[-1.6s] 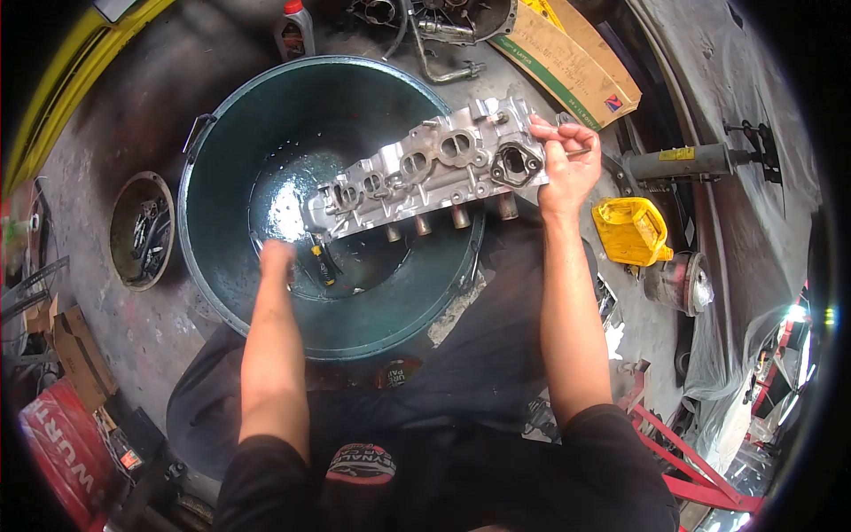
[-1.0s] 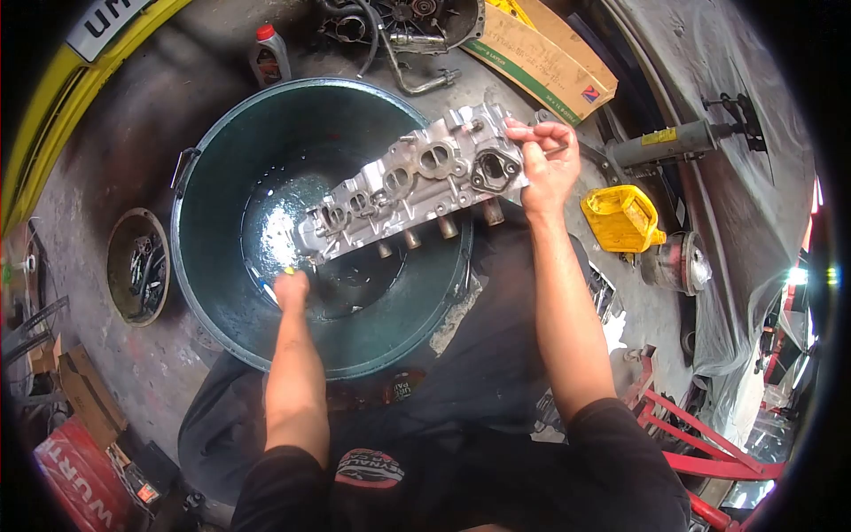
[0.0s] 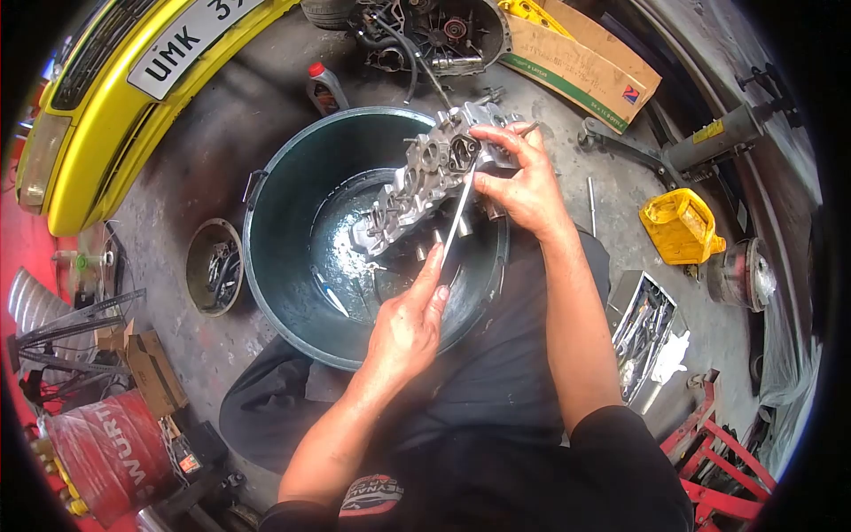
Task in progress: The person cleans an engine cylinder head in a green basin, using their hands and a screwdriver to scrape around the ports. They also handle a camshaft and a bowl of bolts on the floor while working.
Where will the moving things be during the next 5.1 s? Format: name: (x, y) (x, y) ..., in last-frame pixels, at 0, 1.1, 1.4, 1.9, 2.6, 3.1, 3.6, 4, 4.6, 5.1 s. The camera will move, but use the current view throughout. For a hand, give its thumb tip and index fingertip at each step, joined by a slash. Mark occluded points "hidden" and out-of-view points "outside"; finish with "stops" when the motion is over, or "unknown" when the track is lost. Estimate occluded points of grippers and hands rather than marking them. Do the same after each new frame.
aluminium engine cylinder head: (432, 176) (415, 172) (412, 177) (421, 171) (433, 191) (443, 198) (454, 180) (448, 186) (451, 171) (449, 149)
screwdriver with black and yellow handle: (448, 246) (432, 226) (431, 230) (361, 305) (351, 299) stops
left hand: (443, 293)/(438, 246) (426, 276)/(423, 227) (432, 267)/(422, 223) (362, 298)/(353, 295) (464, 137)/(476, 130) (448, 147)/(448, 135) (453, 142)/(463, 129) (459, 143)/(460, 136) (421, 165)/(426, 155) (438, 161)/(424, 159)
right hand: (478, 183)/(475, 135) (474, 162)/(475, 137) (471, 162)/(473, 140) (472, 162)/(473, 137) (476, 158)/(484, 126) stops

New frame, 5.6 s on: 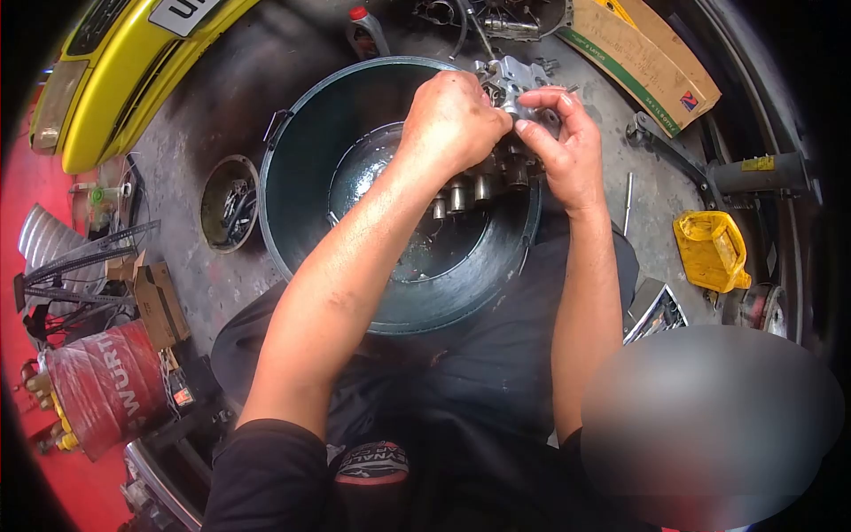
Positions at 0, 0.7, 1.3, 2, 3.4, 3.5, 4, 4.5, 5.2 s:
aluminium engine cylinder head: (489, 162) (441, 136) (451, 127) (471, 124) (512, 151) (500, 152) (503, 158) (504, 158) (437, 130)
screwdriver with black and yellow handle: (364, 252) (364, 252) (369, 248) (309, 202) outside outside outside outside (455, 193)
left hand: (497, 119)/(480, 112) (352, 246)/(350, 246) (374, 260)/(362, 262) (294, 193)/(285, 201) unknown
right hand: (523, 127)/(525, 104) (518, 104)/(525, 104) (486, 129)/(505, 81) (496, 132)/(509, 82) (483, 128)/(509, 78) (483, 129)/(510, 82) (483, 125)/(508, 80) (482, 129)/(508, 78) (516, 137)/(504, 99)

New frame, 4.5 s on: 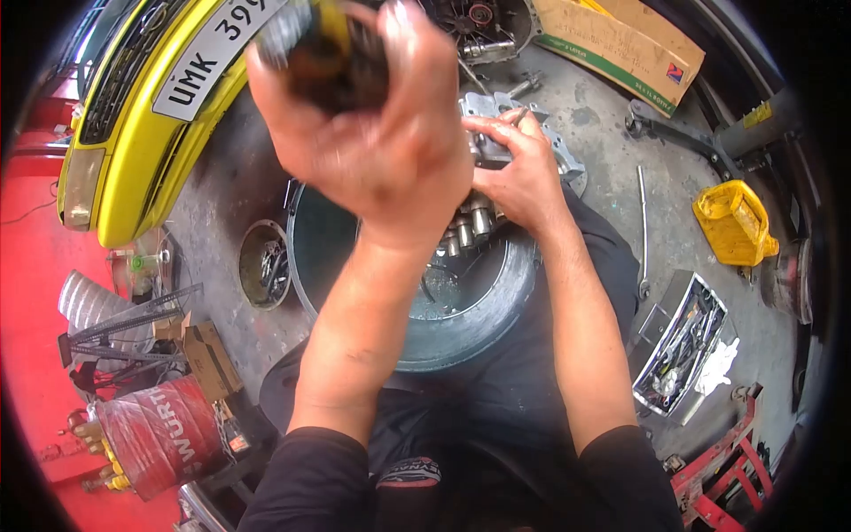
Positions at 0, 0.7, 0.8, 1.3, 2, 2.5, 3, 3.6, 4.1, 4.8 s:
aluminium engine cylinder head: (479, 199) (418, 184) (417, 187) (406, 189) (411, 195) (408, 192) (415, 189) stops
screwdriver with black and yellow handle: (335, 60) (444, 244) (446, 241) (435, 246) (444, 235) (425, 208) (438, 196) (440, 196) (446, 205) (420, 211)
left hand: (391, 51)/(345, 41) (430, 300)/(424, 258) (445, 280)/(431, 230) (434, 270)/(429, 266) (441, 262)/(429, 243) (421, 250)/(413, 200) (438, 242)/(428, 192) (437, 240)/(430, 194) (447, 255)/(431, 200) (417, 249)/(412, 205)
right hand: (453, 177)/(465, 122) (490, 175)/(466, 143) (493, 173)/(468, 143) (458, 192)/(463, 127) (463, 163)/(478, 117) (458, 161)/(469, 125) (469, 151)/(481, 123) (471, 151)/(484, 123) (471, 153)/(480, 125) (482, 156)/(489, 129)

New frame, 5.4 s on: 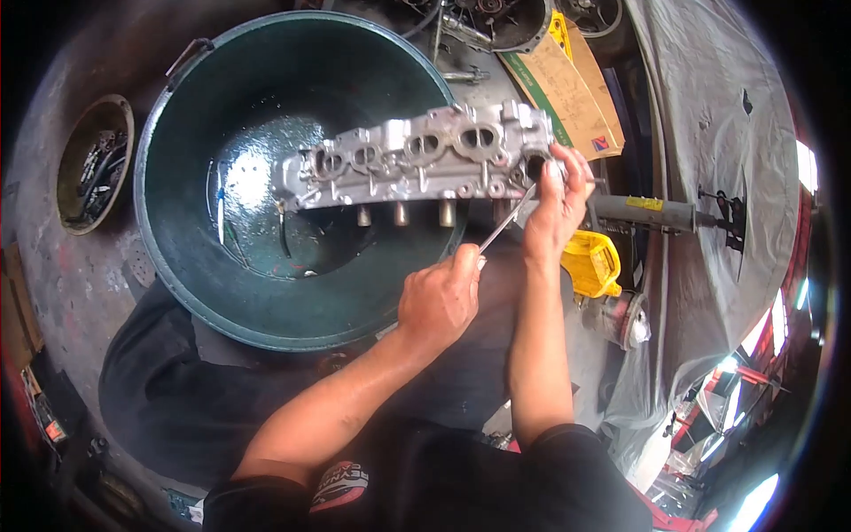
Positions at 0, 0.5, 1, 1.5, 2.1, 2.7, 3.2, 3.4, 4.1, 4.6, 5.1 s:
aluminium engine cylinder head: (419, 160) (413, 167) (418, 165) (416, 167) (416, 166) (417, 161) (419, 160) (420, 160) (443, 167) (414, 164) (414, 162)
screwdriver with black and yellow handle: (481, 247) (503, 257) (497, 244) (501, 246) (502, 241) (473, 212) (523, 225) (527, 227) (328, 201) (499, 158) (505, 156)
left hand: (477, 268)/(474, 252) (500, 265)/(496, 288) (492, 248)/(481, 278) (495, 252)/(485, 278) (495, 243)/(483, 273) (488, 213)/(474, 200) (527, 217)/(525, 213) (528, 219)/(525, 219) (352, 162)/(338, 157) (506, 191)/(498, 181) (506, 180)/(497, 176)
right hand: (542, 169)/(551, 150) (563, 165)/(553, 162) (565, 165)/(552, 160) (567, 168)/(553, 163) (568, 167)/(552, 162) (588, 181)/(558, 157) (602, 182)/(558, 157) (593, 179)/(557, 159) (590, 181)/(550, 158) (584, 179)/(549, 156) (583, 181)/(550, 159)

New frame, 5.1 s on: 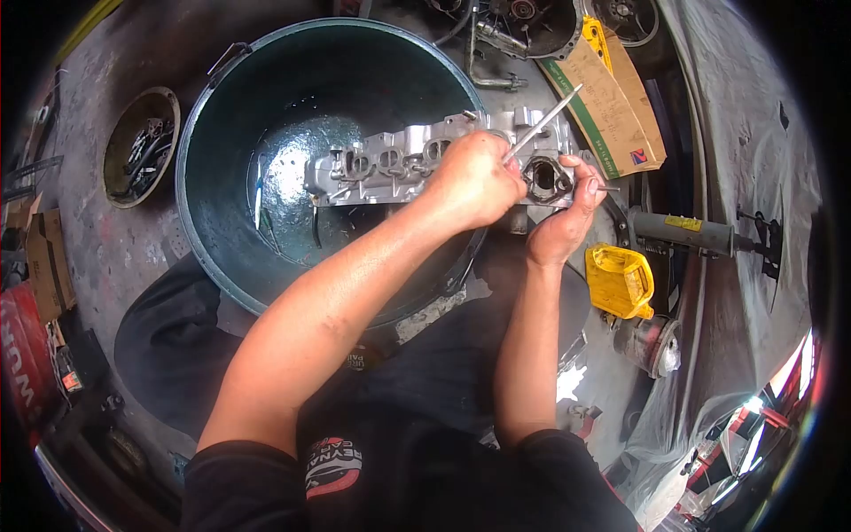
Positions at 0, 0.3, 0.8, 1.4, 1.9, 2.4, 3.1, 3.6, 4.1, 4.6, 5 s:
aluminium engine cylinder head: (423, 160) (424, 150) (444, 163) (425, 163) (412, 163) (417, 165) (416, 167) (412, 166) stops
screwdriver with black and yellow handle: (511, 154) (521, 125) (301, 150) (423, 163) (422, 170) stops
left hand: (511, 178)/(504, 174) (530, 154)/(522, 156) (306, 180)/(301, 169) (445, 195)/(420, 144) (444, 195)/(420, 149) stops
right hand: (592, 182)/(560, 159) (592, 181)/(565, 161) (589, 183)/(561, 162) (573, 175)/(600, 144) (551, 157)/(558, 157) (559, 166)/(570, 165) (499, 267)/(507, 254) (550, 182)/(572, 174) (525, 179)/(545, 183) (527, 175)/(545, 185) (526, 192)/(546, 197)

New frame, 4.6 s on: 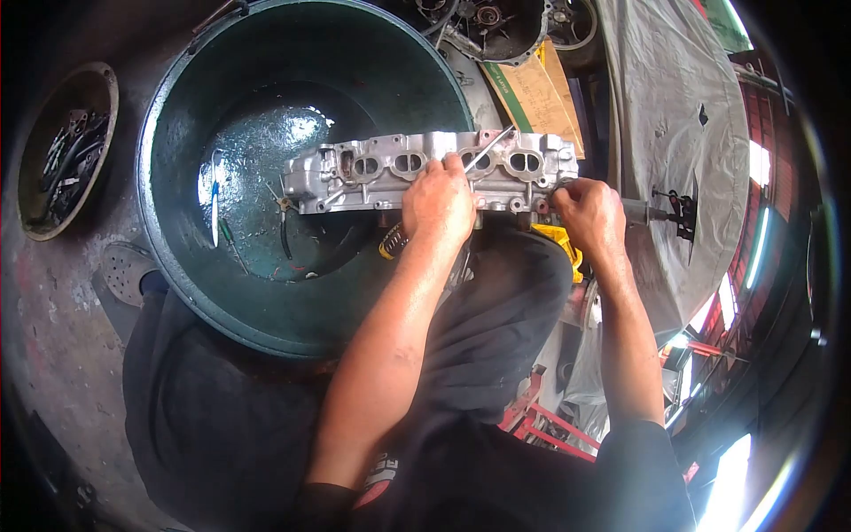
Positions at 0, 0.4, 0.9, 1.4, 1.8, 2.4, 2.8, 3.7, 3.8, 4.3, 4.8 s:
screwdriver with black and yellow handle: (457, 177) (456, 179) (454, 178) (480, 212) (490, 209) (497, 204) (506, 207) (480, 190) (504, 205) (502, 203) (487, 189)
left hand: (475, 199)/(449, 159) (476, 200)/(450, 157) (463, 188)/(448, 157) (481, 231)/(471, 200) (480, 240)/(483, 198) (480, 238)/(486, 185) (488, 237)/(501, 186) (473, 227)/(481, 175) (487, 236)/(499, 183) (484, 238)/(498, 187) (476, 232)/(489, 181)
right hand: (563, 191)/(569, 197) (564, 205)/(574, 207) (578, 173)/(592, 154) (527, 177)/(555, 131) stops

